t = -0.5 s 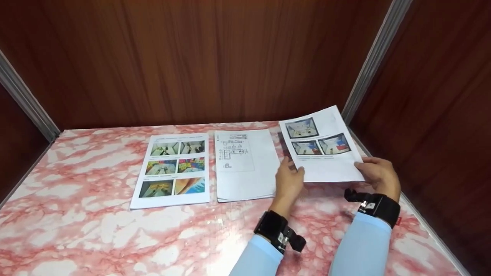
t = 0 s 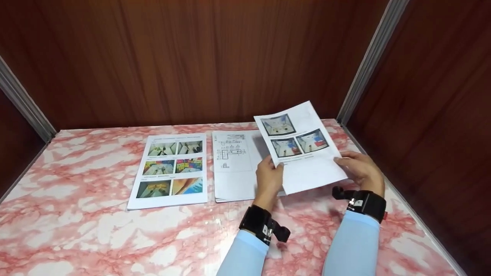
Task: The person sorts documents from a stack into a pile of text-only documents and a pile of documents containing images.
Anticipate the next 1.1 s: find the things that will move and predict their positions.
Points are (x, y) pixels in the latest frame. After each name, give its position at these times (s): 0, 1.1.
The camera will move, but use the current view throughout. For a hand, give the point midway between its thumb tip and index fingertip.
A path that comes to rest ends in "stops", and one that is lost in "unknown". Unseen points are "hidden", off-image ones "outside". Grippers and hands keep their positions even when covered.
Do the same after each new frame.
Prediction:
printed sheet with three photos: (299, 146) (257, 147)
left hand: (284, 157) (232, 154)
right hand: (339, 155) (292, 147)

